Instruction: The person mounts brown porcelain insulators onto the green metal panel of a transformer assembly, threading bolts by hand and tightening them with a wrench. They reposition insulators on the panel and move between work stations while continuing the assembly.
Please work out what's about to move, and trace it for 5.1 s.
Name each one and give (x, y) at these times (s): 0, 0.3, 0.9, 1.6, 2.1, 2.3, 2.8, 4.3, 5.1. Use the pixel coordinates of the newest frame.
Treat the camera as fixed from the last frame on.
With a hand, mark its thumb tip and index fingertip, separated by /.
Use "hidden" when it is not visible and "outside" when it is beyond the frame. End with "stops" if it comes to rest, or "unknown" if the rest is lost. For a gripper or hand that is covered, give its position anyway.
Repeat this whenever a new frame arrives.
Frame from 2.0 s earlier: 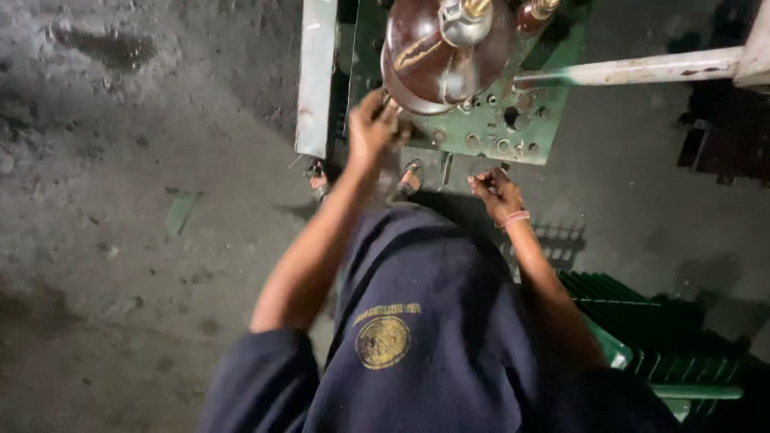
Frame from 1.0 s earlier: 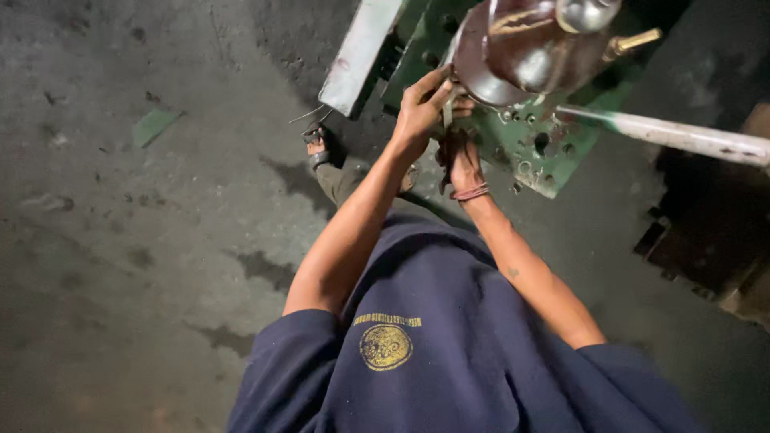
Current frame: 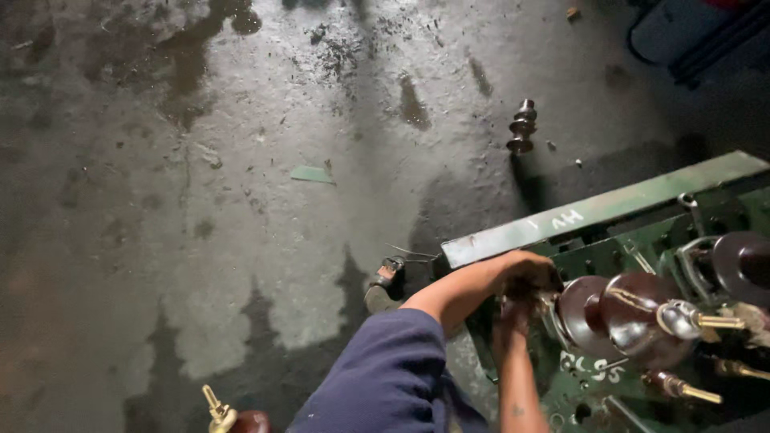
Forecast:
silver open-ended wrench: (525, 298) (524, 287) (522, 264) (521, 281) (521, 293) (526, 298) (528, 369) (488, 422) (457, 428)
left hand: (560, 299)/(566, 296) (560, 305)/(561, 289) (563, 311)/(571, 309) (564, 295)/(561, 290) (560, 310)/(563, 302) (556, 314)/(560, 308) (552, 315)/(563, 303) (534, 340)/(540, 320) unknown
right hand: (510, 276)/(502, 273) (533, 320)/(524, 318) (519, 357)/(510, 361) (538, 327)/(520, 325) (510, 273)/(497, 277) (511, 278)/(503, 284) (531, 378)/(525, 397) (488, 426)/(467, 424) (456, 432)/(435, 432)

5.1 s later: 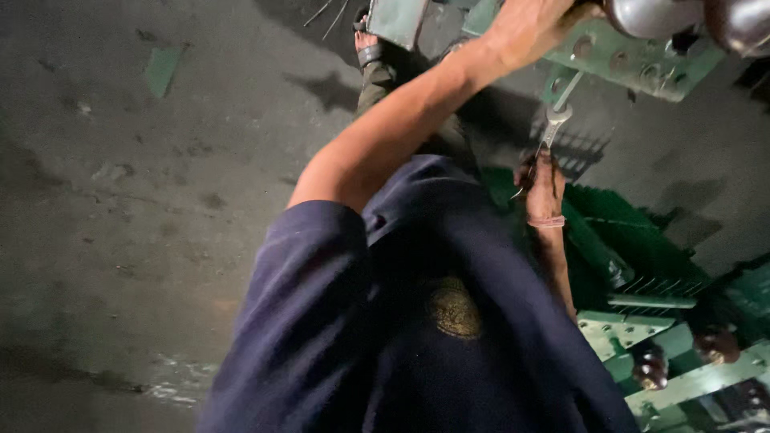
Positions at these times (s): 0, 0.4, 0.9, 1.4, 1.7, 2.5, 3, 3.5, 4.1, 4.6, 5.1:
silver open-ended wrench: (544, 144) (528, 154) (534, 160) (539, 147) (555, 128) (585, 91) (585, 84) (582, 86) (587, 79) (581, 71) (585, 67)
right hand: (547, 152)/(527, 163) (534, 160)/(514, 171) (539, 164)/(522, 174) (544, 151)/(532, 167) (557, 144)/(551, 152) (584, 96)/(576, 111) (587, 91)/(576, 106) (583, 87)/(574, 103) (589, 83)/(579, 100) (585, 79)/(577, 96) (588, 76)/(578, 90)

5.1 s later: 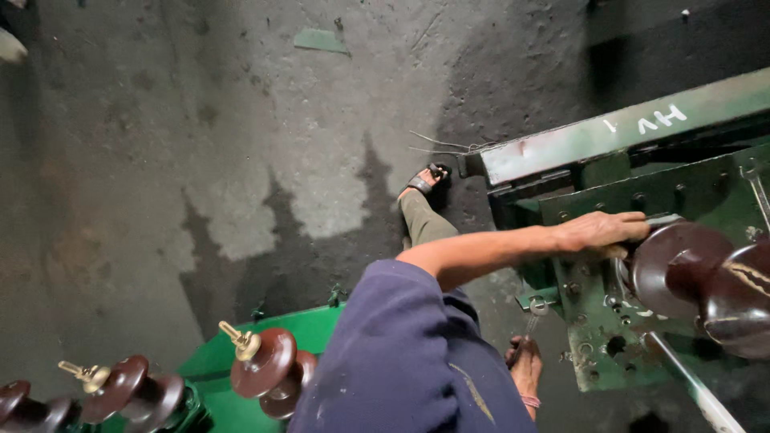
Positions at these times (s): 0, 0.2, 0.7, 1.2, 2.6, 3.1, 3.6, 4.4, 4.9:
silver open-ended wrench: (531, 330) (527, 328) (530, 325) (525, 309) (539, 308) (541, 315) (542, 317) (525, 320) (503, 327)
left hand: (627, 258)/(657, 232) (631, 260)/(655, 241) (643, 266)/(672, 248) (604, 258)/(615, 244) (638, 267)/(675, 253) (628, 266)/(639, 250) (624, 267)/(645, 245) (617, 262)/(639, 251) (575, 223)/(583, 223)
right hand: (529, 336)/(514, 340) (527, 334)/(512, 338) (530, 331)/(514, 337) (527, 319)/(509, 320) (542, 312)/(528, 314) (542, 318)/(526, 319) (544, 319)/(526, 318) (530, 320)/(513, 323) (493, 331)/(495, 321)

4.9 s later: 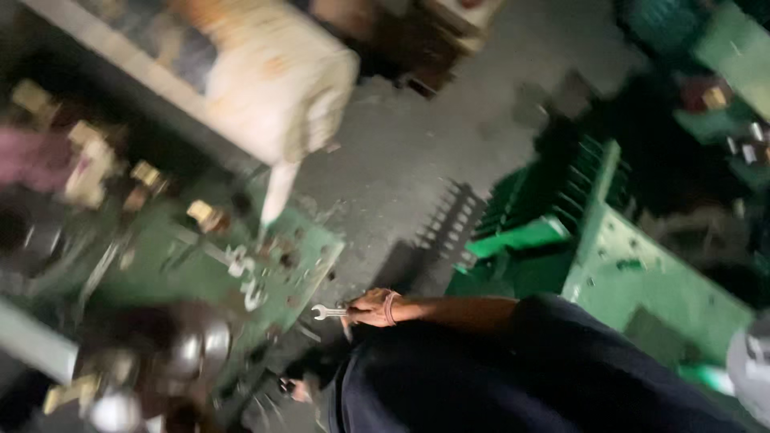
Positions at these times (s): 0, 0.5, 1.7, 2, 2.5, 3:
silver open-ended wrench: (340, 313) (553, 206) (310, 251) (219, 269) (536, 273) (601, 221)
left hand: (208, 363)/(204, 354) (201, 314)/(200, 301) (221, 354)/(216, 346) (197, 336)/(190, 326) unknown
right hand: (349, 322)/(342, 318) (542, 212)/(530, 214) outside (228, 316)/(221, 275) (528, 284)/(508, 290) (600, 211)/(592, 218)

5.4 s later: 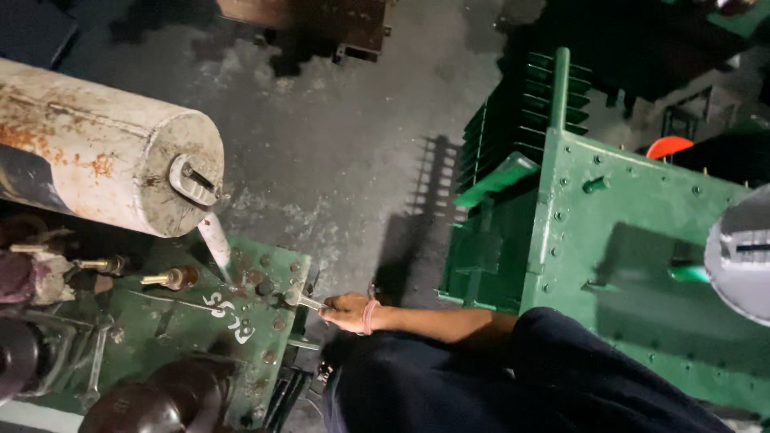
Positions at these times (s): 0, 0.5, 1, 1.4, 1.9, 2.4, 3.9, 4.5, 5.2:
silver open-ended wrench: (315, 306) (328, 307) (339, 300) (326, 309) (336, 309) (316, 275) (316, 240) (316, 245) (343, 323)
right hand: (322, 313)/(333, 320) (333, 313)/(344, 318) (345, 307)/(347, 310) (332, 311)/(344, 317) (344, 314)/(356, 322) (323, 279)/(339, 284) (323, 241)/(337, 243) (324, 246)/(338, 248) (344, 327)/(358, 337)

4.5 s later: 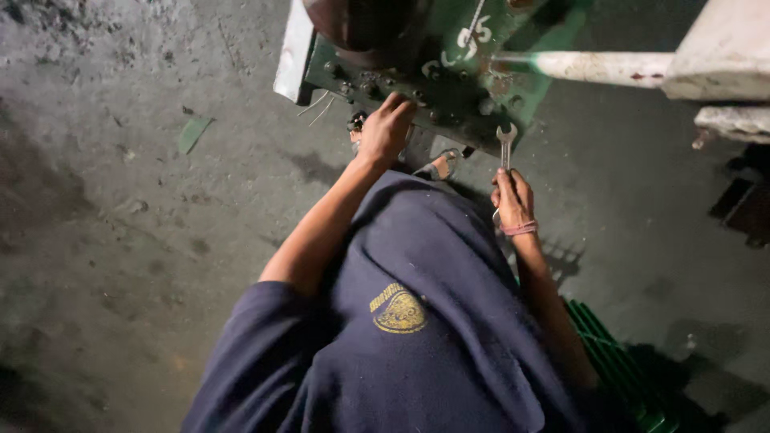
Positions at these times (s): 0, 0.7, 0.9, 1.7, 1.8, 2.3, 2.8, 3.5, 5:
silver open-ended wrench: (505, 160) (410, 181) (376, 187) (309, 121) (307, 92) (315, 6) hidden hidden hidden
left hand: (403, 110)/(409, 102) (343, 55)/(343, 49) (345, 65)/(348, 53) (373, 8)/(389, 5) (373, 11)/(390, 9) (380, 21)/(394, 1) (396, 31)/(424, 22) outside (365, 8)/(382, 20)
right hand: (502, 171)/(495, 185) (406, 183)/(393, 193) (372, 192)/(359, 202) (300, 125)/(289, 132) (299, 94)/(288, 101) outside outside outside outside

